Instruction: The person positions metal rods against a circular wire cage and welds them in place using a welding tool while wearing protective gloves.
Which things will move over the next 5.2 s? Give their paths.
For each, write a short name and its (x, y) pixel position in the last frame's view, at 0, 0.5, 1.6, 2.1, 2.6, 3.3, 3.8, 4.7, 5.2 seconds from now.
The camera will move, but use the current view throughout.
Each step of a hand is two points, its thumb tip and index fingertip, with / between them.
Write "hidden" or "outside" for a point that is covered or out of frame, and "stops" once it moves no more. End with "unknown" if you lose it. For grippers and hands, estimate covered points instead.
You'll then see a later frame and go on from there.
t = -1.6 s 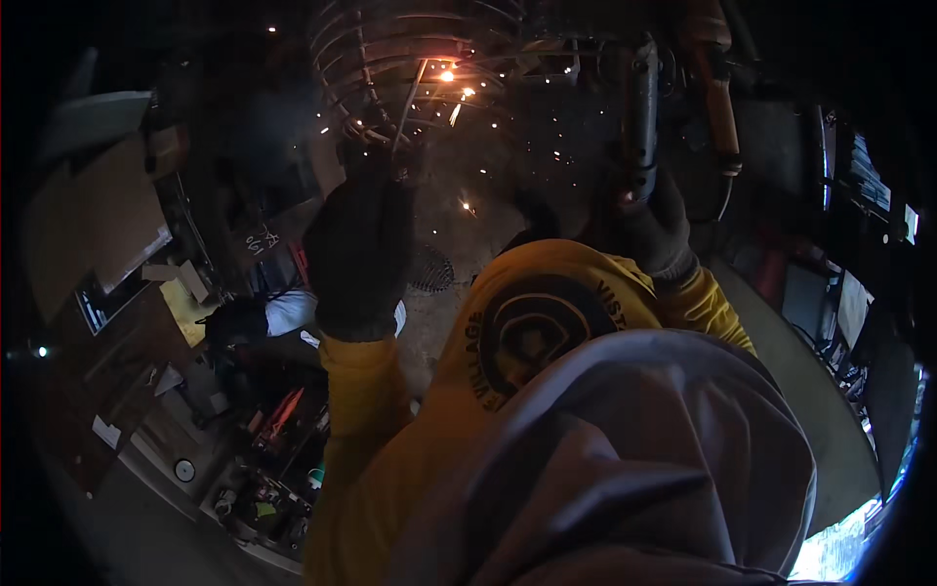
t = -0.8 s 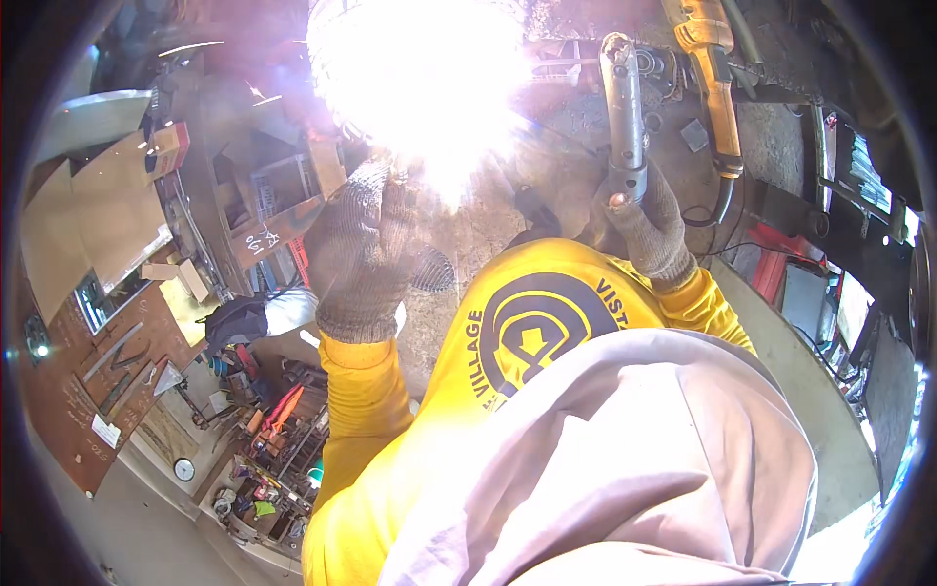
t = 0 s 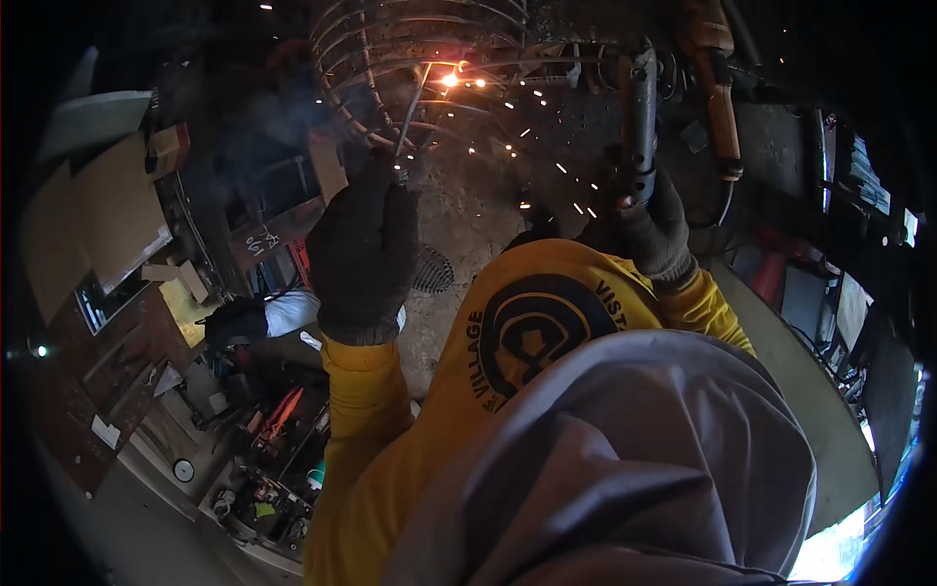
short metal rod: (413, 110) (411, 111) hidden (412, 109) (409, 110) (412, 105) (408, 133) (274, 22) (282, 16)
welding electrode holder: (640, 126) (628, 128) (623, 124) (647, 130) (736, 144) hidden hidden (866, 208) (866, 208)
left hand: (402, 191)/(388, 157) (401, 191)/(386, 159) (386, 200)/(379, 177) (402, 190)/(387, 153) (397, 181)/(388, 153) (409, 173)/(394, 149) (405, 201)/(385, 169) (309, 80)/(283, 65) (326, 64)/(292, 52)
right hand: (622, 200)/(615, 157) (612, 201)/(612, 164) (617, 195)/(603, 154) (624, 204)/(617, 152) (665, 235)/(696, 178) unknown

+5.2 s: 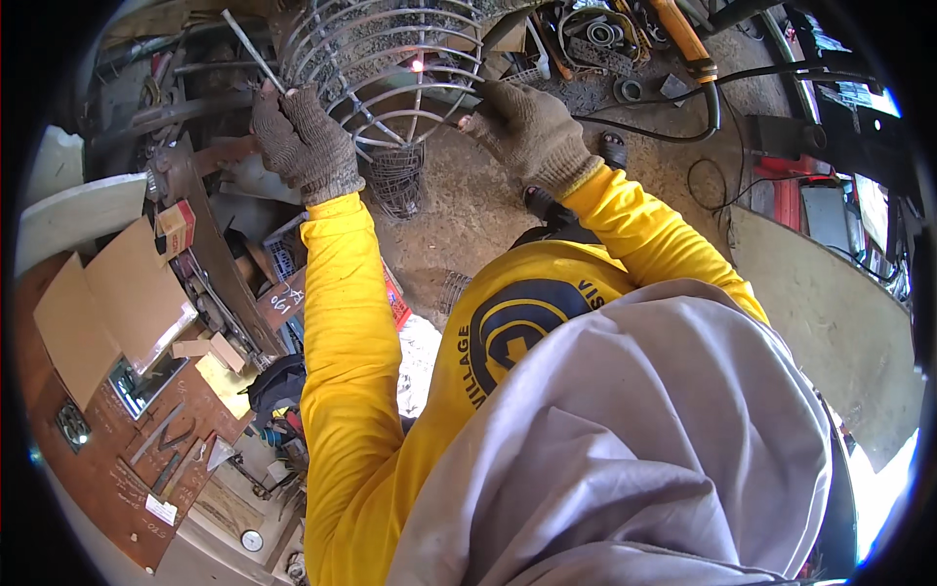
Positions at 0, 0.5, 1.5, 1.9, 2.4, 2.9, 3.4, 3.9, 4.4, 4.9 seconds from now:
short metal rod: (255, 53) (251, 55) (248, 62) (249, 58) (251, 60) (283, 89) (376, 122) (388, 110) (403, 112) (400, 123)
left hand: (304, 86)/(271, 85) (301, 89)/(271, 84) (296, 91)/(282, 90) (301, 89)/(273, 86) (295, 89)/(272, 83) (309, 154)/(292, 137) (369, 192)/(356, 161) (397, 186)/(378, 158) (409, 178)/(391, 151) (405, 196)/(387, 168)
right hand: (461, 125)/(479, 87) (481, 71)/(455, 84) (524, 126)/(488, 101) (490, 84)/(471, 91) (485, 97)/(463, 108) (514, 124)/(509, 117) (493, 116)/(497, 84) (480, 130)/(479, 96) stops

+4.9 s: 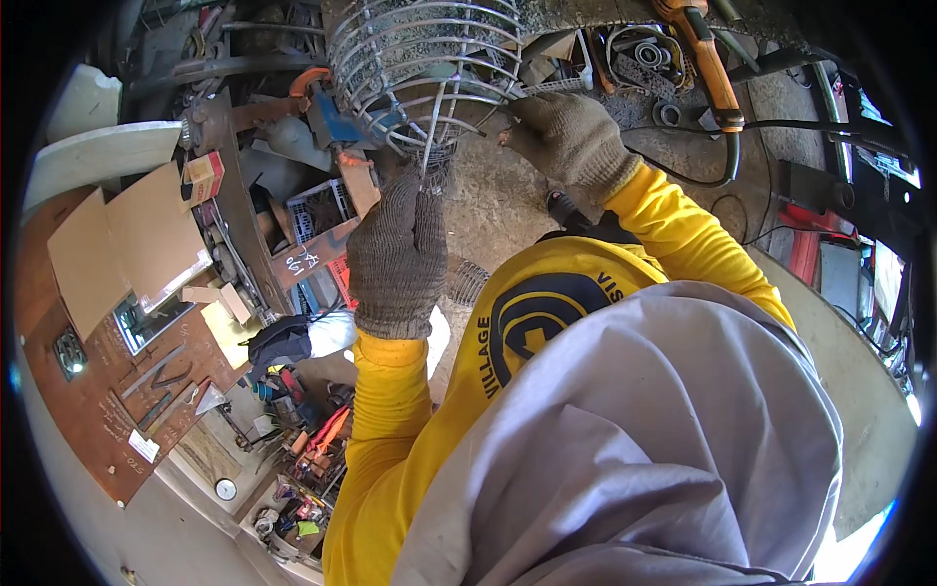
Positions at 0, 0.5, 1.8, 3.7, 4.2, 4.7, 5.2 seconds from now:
right hand: (509, 136)/(513, 109) (509, 104)/(503, 113) (463, 142)/(517, 111) (504, 154)/(552, 104) (552, 171)/(563, 132) (569, 179)/(569, 147) (479, 153)/(516, 97)

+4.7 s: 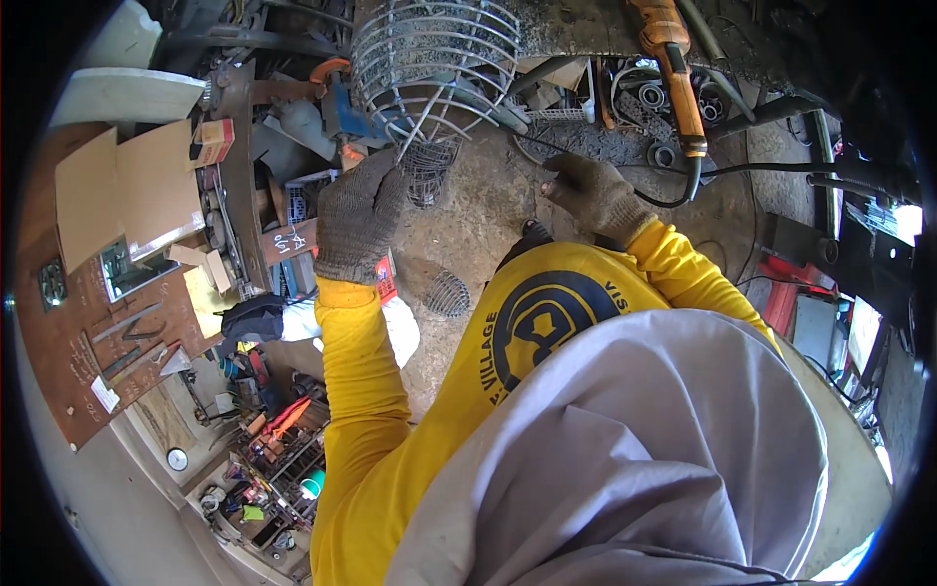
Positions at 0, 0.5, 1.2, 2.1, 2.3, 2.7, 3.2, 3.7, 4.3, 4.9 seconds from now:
welding electrode holder: (861, 179) (861, 179) (861, 179) (861, 179) (861, 179) (861, 179) (861, 179) (861, 179) (867, 177) (888, 195)
right hand: (544, 191)/(551, 164) (466, 156)/(509, 112) (452, 145)/(510, 129) (478, 143)/(503, 121) (504, 128)/(508, 133) (500, 129)/(503, 138) (507, 133)/(510, 145) (608, 153)/(605, 138) (857, 158)/(857, 177) (881, 173)/(873, 175)

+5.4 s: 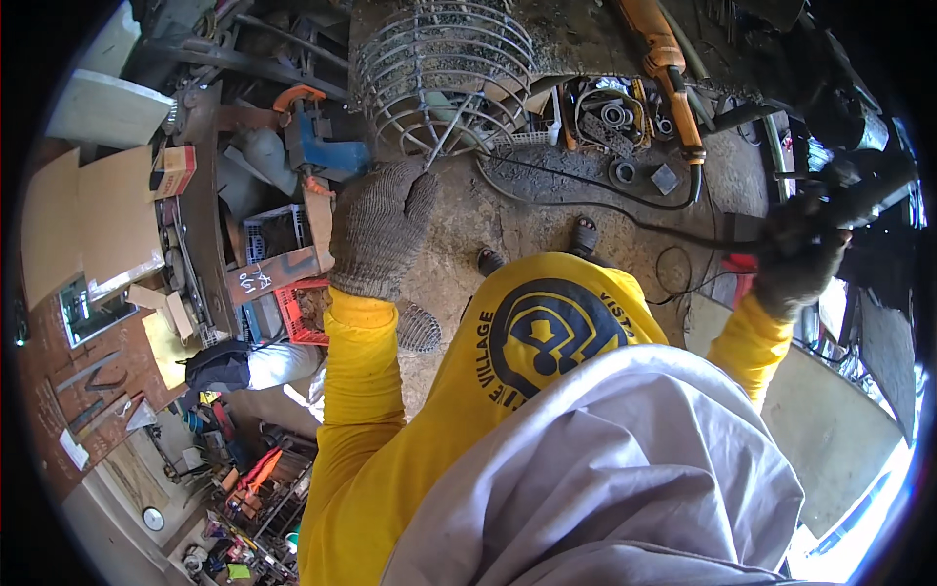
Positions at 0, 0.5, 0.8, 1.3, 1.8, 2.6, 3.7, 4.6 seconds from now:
welding electrode holder: (846, 202) (676, 154) (631, 149) (606, 149) (597, 151) (593, 148) (600, 146) (592, 142)
right hand: (834, 231)/(814, 184) (658, 216)/(637, 176) (616, 207)/(601, 182) (601, 204)/(580, 182) (594, 207)/(576, 185) (588, 204)/(573, 182) (597, 201)/(577, 180) (593, 197)/(573, 182)

